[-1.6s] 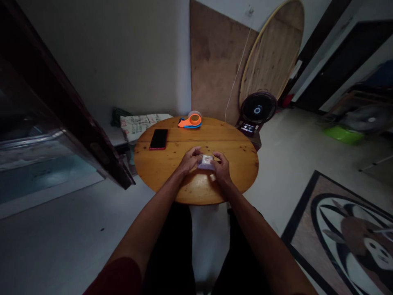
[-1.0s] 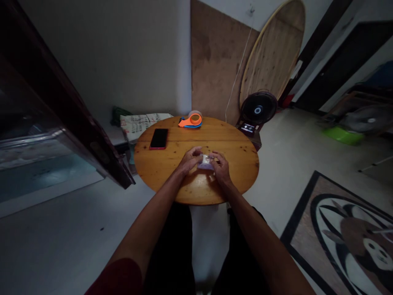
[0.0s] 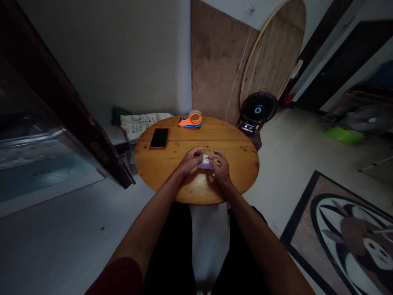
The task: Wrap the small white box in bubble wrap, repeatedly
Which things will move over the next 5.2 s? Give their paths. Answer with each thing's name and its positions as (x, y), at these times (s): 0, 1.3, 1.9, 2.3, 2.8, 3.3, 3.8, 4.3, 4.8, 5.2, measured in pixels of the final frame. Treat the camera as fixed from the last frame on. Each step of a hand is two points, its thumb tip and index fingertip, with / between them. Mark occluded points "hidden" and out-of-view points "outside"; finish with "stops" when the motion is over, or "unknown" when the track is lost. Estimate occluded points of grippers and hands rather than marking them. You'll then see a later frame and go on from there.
bubble wrap sheet: (205, 163) (207, 165) (206, 165) (209, 165) (209, 166) (209, 165) (210, 162) (209, 161) (210, 156) (211, 157)
left hand: (203, 159)/(204, 150) (206, 163)/(209, 150) (205, 162)/(208, 151) (208, 163)/(210, 153) (208, 158)/(208, 159) (210, 162)/(208, 152) (209, 169)/(208, 147) (209, 167)/(206, 145) (212, 165)/(206, 143) (206, 159)/(207, 156)
right hand: (211, 160)/(208, 158) (211, 158)/(210, 159) (210, 162)/(209, 157) (214, 156)/(212, 158) (215, 159)/(213, 155) (214, 157)/(212, 157) (219, 153)/(217, 154) (216, 160)/(215, 154) (216, 144)/(214, 147) (217, 144)/(216, 146)

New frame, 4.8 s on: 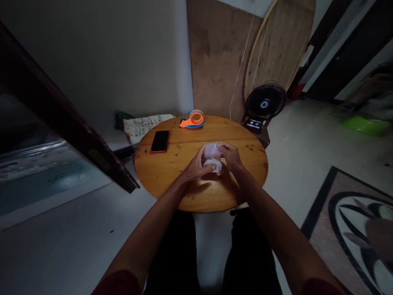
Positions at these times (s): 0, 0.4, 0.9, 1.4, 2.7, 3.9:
left hand: (215, 169)/(207, 145) (208, 162)/(209, 158) (209, 162)/(211, 152) (204, 156)/(203, 152) (206, 155)/(201, 149) (186, 153)/(184, 149)
right hand: (218, 146)/(217, 149) (220, 144)/(219, 147) (213, 158)/(214, 153) (228, 157)/(227, 156) (224, 148)/(222, 144) (227, 151)/(223, 146)

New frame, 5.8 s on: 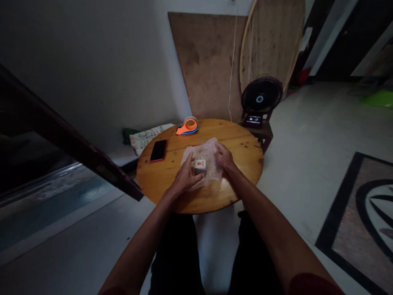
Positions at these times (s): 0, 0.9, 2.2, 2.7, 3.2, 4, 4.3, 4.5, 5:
left hand: (203, 176)/(192, 152) (206, 183)/(193, 160) (208, 184)/(195, 164) (198, 171)/(195, 162) (199, 172)/(191, 161) (206, 180)/(204, 170) (210, 182)/(208, 170) stops
right hand: (216, 153)/(213, 144) (203, 162)/(202, 155) (207, 162)/(208, 160) (211, 163)/(212, 160) (211, 161)/(211, 156) (213, 159)/(212, 156) stops

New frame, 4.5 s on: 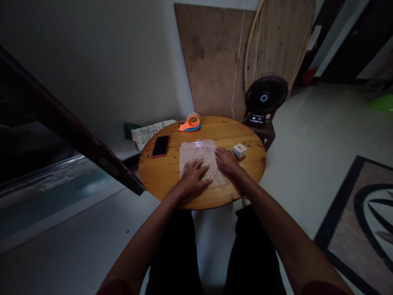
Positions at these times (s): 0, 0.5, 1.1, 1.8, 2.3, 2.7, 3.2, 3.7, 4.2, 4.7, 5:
small white box: (239, 151) (239, 151) (239, 151) (239, 151) (238, 151) (203, 165) (208, 157) (208, 159) (203, 162) stops
right hand: (217, 156)/(214, 153) (217, 157)/(214, 154) (217, 156)/(215, 154) (221, 156)/(215, 152) (238, 155)/(240, 149) (206, 168)/(201, 159) (209, 160)/(205, 152) (209, 161)/(206, 150) (207, 167)/(203, 154) (207, 168)/(201, 158) (207, 168)/(202, 158)

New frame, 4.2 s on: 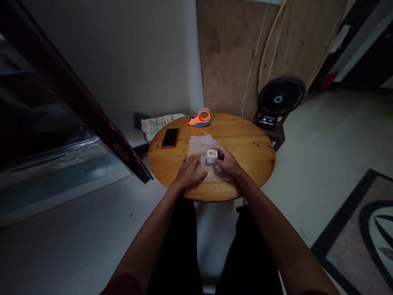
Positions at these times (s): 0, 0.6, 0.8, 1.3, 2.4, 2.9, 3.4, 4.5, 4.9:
left hand: (205, 173)/(201, 155) (205, 172)/(201, 155) (204, 173)/(201, 155) (204, 173)/(201, 155) (195, 167)/(193, 152) (193, 168)/(193, 154) (205, 186)/(207, 174) (202, 163)/(206, 159) (205, 172)/(209, 169)
right hand: (215, 162)/(212, 149) (215, 163)/(210, 153) (215, 163)/(211, 153) (216, 163)/(210, 152) (216, 160)/(212, 149) (221, 148)/(219, 143) (223, 146)/(219, 145) (222, 148)/(219, 147) (219, 154)/(216, 149)

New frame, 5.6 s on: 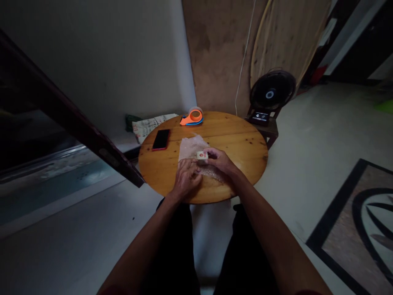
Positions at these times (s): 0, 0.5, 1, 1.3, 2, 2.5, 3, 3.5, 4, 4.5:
left hand: (198, 173)/(199, 172) (199, 153)/(198, 154) (201, 154)/(198, 156) (202, 156)/(199, 156) (201, 156)/(199, 158) (202, 155)/(199, 155) (203, 156)/(201, 155) (202, 156)/(201, 152) (177, 144)/(178, 145) (190, 151)/(191, 155)
right hand: (205, 162)/(203, 152) (216, 147)/(213, 143) (212, 153)/(211, 152) (212, 154)/(212, 155) (211, 154)/(211, 155) (214, 156)/(214, 151) (215, 150)/(216, 148) (213, 154)/(214, 150) (210, 155)/(211, 151) (217, 145)/(213, 152)

